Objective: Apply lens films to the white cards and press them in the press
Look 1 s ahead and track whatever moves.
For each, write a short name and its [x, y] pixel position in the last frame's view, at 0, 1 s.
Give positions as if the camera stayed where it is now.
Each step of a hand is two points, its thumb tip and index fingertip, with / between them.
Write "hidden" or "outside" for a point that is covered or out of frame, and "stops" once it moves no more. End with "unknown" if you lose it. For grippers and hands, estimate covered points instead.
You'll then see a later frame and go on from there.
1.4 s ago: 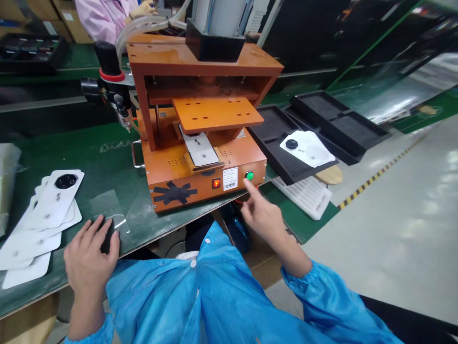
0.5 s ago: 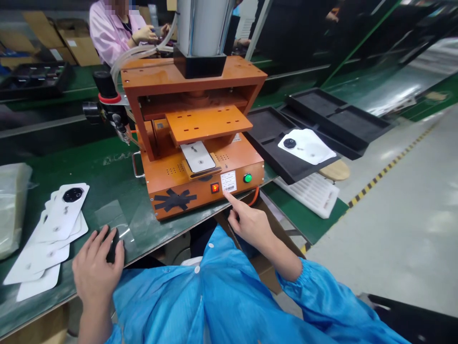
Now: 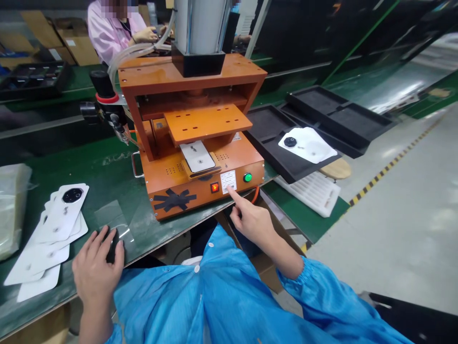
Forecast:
right hand: [271, 204]/[261, 185] [253, 211]/[241, 190]

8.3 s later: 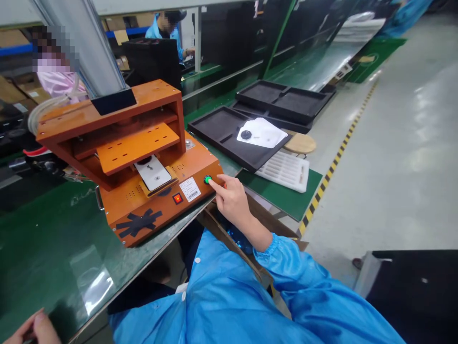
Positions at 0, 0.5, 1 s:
right hand: [257, 187]/[244, 178] [255, 187]/[243, 177] [265, 180]/[261, 171]

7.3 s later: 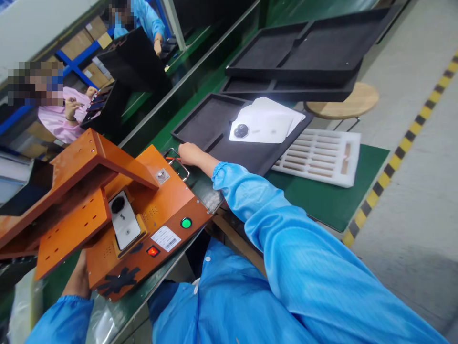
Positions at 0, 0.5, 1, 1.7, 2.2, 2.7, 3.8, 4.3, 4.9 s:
orange cable: [177, 189] [182, 242] stops
right hand: [219, 157]/[219, 155] [242, 221]/[228, 216] [243, 222]/[229, 216] [253, 233]/[239, 214] [257, 232]/[242, 209] [230, 254]/[210, 238] [250, 232]/[237, 211] [255, 236]/[238, 212] [251, 237]/[237, 214]

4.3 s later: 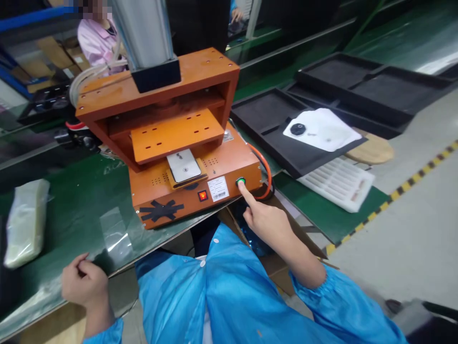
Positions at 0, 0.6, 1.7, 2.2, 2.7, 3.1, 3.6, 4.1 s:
orange cable: [266, 166] [266, 166] [266, 166] [266, 166] [322, 135] [269, 148] [258, 145] [285, 141]
right hand: [286, 205]/[276, 180] [282, 204]/[277, 181] [300, 151]/[288, 159] [300, 143]/[285, 151] [313, 148]/[304, 152] [294, 198]/[297, 191] [290, 190]/[289, 188] [319, 179]/[314, 171]

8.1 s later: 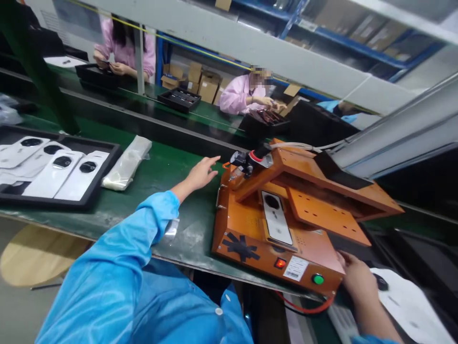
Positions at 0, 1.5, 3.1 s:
left hand: [250, 170]/[256, 160] [178, 218]/[181, 211] [190, 227]/[189, 219]
right hand: [365, 241]/[366, 254] [351, 285]/[345, 266] unknown

